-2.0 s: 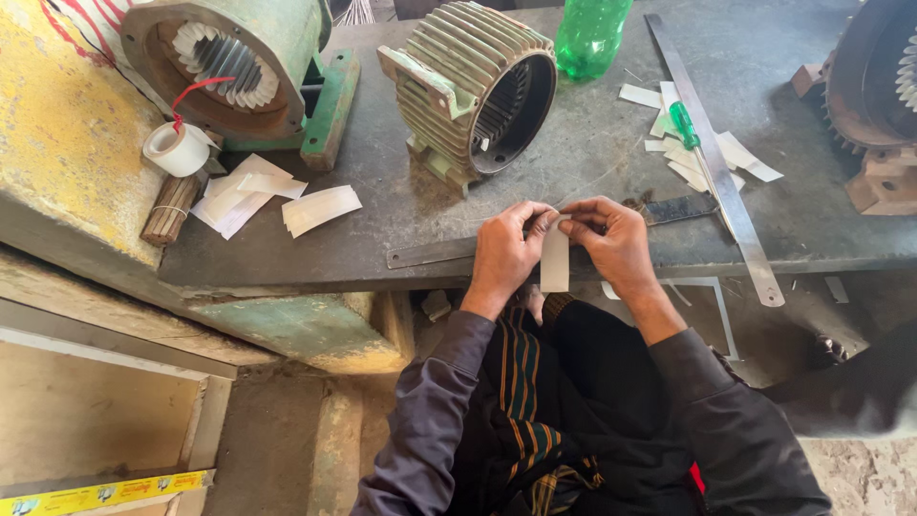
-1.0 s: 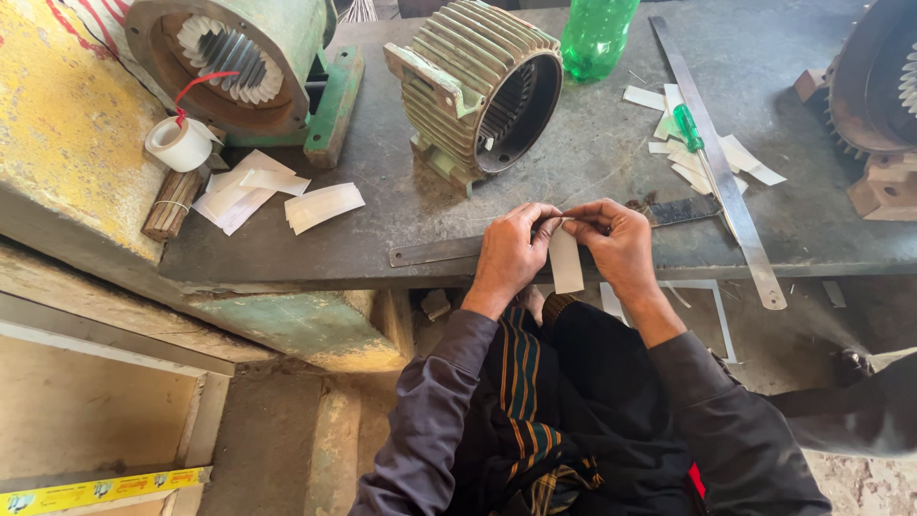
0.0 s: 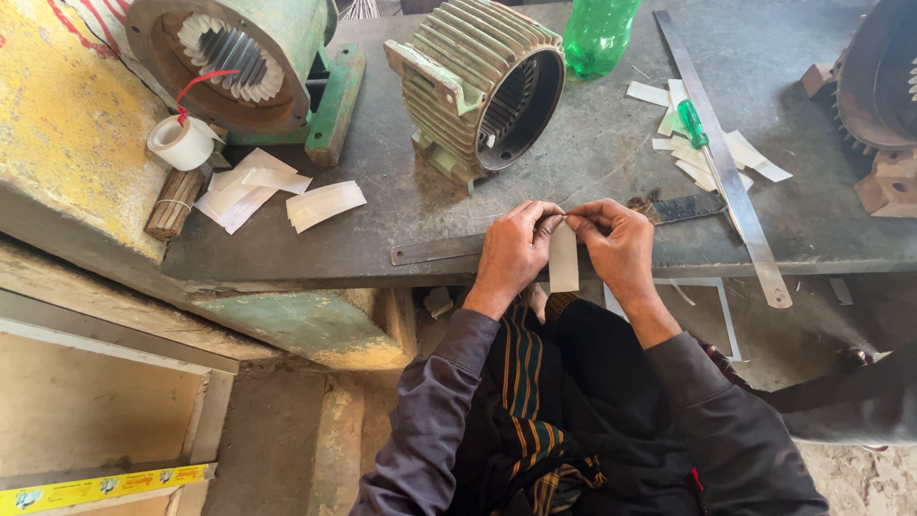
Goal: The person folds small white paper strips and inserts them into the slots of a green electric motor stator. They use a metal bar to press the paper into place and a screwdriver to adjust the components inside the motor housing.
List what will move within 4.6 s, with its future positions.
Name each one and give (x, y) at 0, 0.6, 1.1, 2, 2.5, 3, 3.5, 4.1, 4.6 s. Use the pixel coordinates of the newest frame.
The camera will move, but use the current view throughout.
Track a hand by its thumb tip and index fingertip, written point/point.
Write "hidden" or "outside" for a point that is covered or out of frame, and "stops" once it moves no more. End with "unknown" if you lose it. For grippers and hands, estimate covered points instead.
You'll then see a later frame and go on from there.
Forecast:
small white paper strip: (563, 257) (559, 254) (568, 260) (575, 258) (571, 262) (571, 259) (566, 264) (432, 198) (324, 183)
left hand: (560, 217)/(559, 213) (557, 215)/(555, 213) (565, 225)/(562, 218) (566, 222)/(563, 216) (563, 226)/(566, 220) (568, 224)/(564, 219) (562, 231)/(567, 232) (393, 175)/(393, 177) (413, 355)/(433, 347)
right hand: (572, 218)/(573, 213) (582, 212)/(571, 208) (578, 215)/(569, 216) (580, 216)/(581, 217) (579, 221)/(572, 221) (580, 220)/(581, 222) (580, 229)/(571, 233) (589, 222)/(578, 220) (640, 314)/(622, 302)

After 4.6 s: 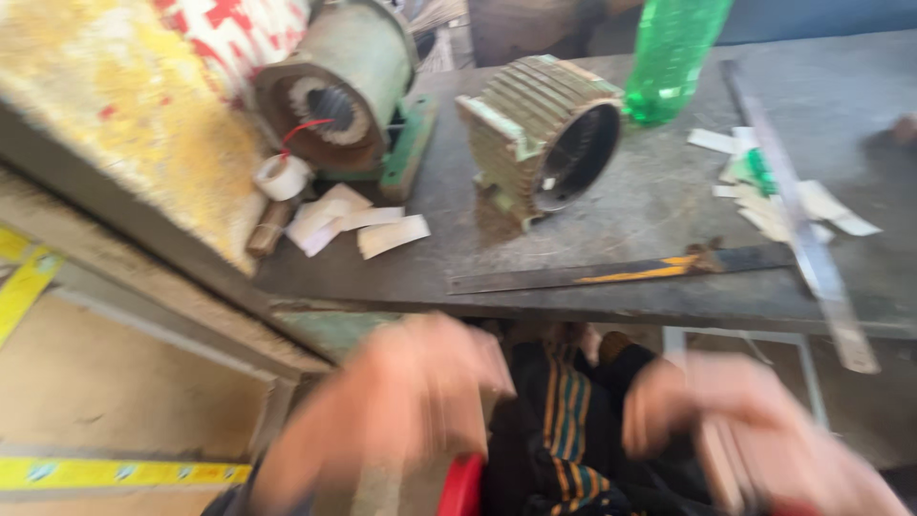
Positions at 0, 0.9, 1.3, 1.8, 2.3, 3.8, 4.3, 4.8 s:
small white paper strip: (371, 218) (371, 218) hidden hidden hidden (399, 228) (397, 219) (392, 221)
left hand: (452, 366)/(470, 362) (665, 503)/(673, 486) outside outside outside (383, 246)/(368, 233) (369, 250)/(367, 240) (379, 245)/(371, 239)
right hand: (669, 347)/(653, 335) (709, 451)/(705, 424) outside outside outside/(703, 510) outside/(772, 492) outside outside/(750, 499)

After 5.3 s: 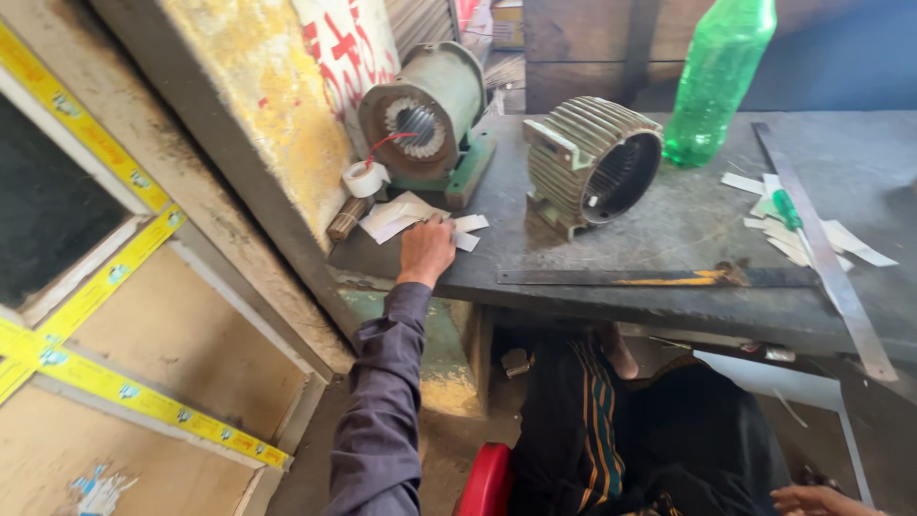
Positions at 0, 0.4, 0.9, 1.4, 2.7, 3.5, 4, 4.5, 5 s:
small white paper strip: hidden hidden hidden hidden (665, 325) (678, 229) (688, 212) (687, 229) (689, 233)
left hand: (445, 233)/(450, 225) (445, 246)/(467, 225) (409, 196)/(410, 179) (448, 224)/(453, 220) (638, 333)/(657, 315) (676, 204)/(674, 194) (687, 187)/(682, 185) (688, 191)/(689, 199) (686, 201)/(688, 199)
right hand: (767, 495)/(768, 483) (756, 489)/(758, 478) (754, 486)/(755, 477) (781, 510)/(766, 484) (792, 391)/(778, 335) (689, 211)/(690, 197) (699, 205)/(702, 190) (695, 212)/(698, 208) (699, 214)/(699, 208)

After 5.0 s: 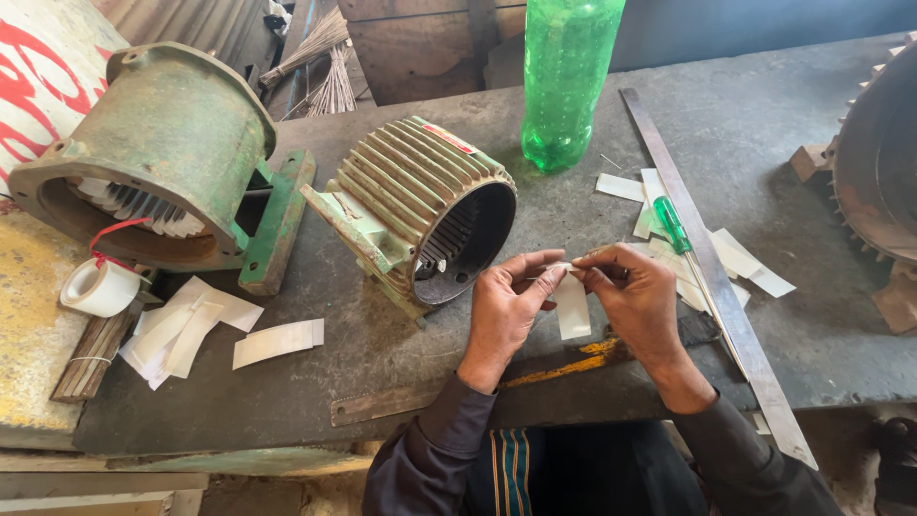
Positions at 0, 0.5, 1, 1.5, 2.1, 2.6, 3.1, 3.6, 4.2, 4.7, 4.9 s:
right hand: (581, 269)/(579, 260) (573, 273)/(576, 256) (575, 269)/(576, 256) (577, 270)/(578, 254) (572, 278)/(571, 258) (571, 271)/(570, 259) (567, 272)/(569, 263) (567, 267)/(569, 260) (577, 262)/(579, 255) (578, 269)/(590, 238) (579, 270)/(583, 259)

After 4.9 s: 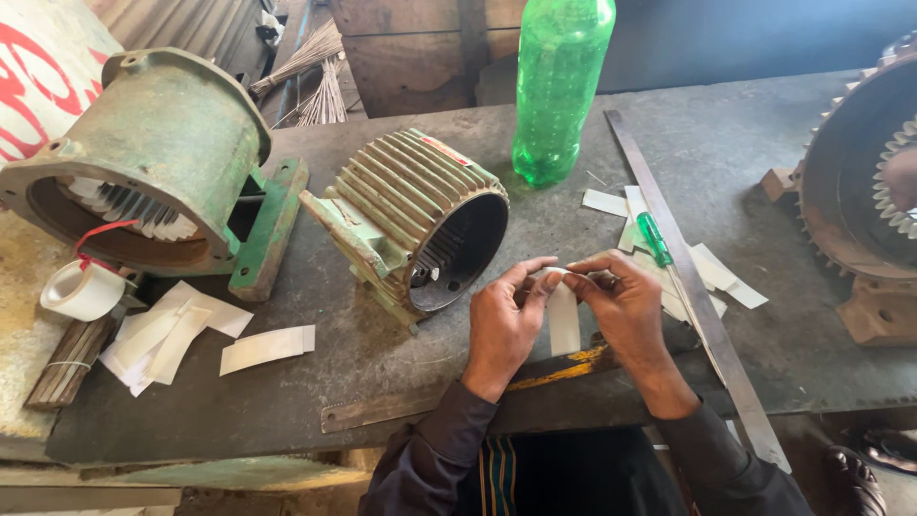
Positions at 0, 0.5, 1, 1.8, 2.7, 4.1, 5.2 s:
small white paper strip: (563, 314) (564, 312) (553, 311) (544, 321) (550, 317) (557, 319) (560, 319)
left hand: (557, 276)/(553, 262) (555, 281)/(557, 270) (547, 281)/(547, 266) (542, 282)/(538, 275) (544, 282)/(546, 271) (549, 283)/(547, 278) (549, 288)/(547, 282)

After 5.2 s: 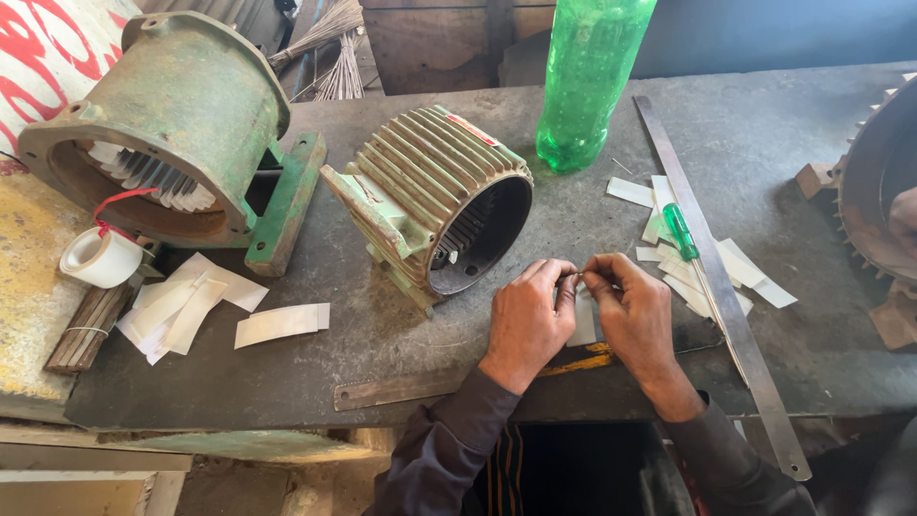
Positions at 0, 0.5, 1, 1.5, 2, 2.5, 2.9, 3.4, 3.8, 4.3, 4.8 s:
small white paper strip: (582, 311) (583, 312) (582, 307) (590, 355) outside outside (552, 393) (553, 393) (548, 394) (544, 395) (552, 392)
left hand: (574, 279)/(571, 273) (576, 280)/(571, 275) (577, 275)/(576, 276) (590, 332)/(589, 324) outside outside (540, 354)/(540, 347) stops
right hand: (589, 273)/(591, 266) (584, 271)/(591, 264) (586, 265)/(581, 270) (606, 311)/(599, 312) outside outside (560, 349)/(558, 340) (561, 348)/(560, 340) (554, 357)/(554, 345) stops

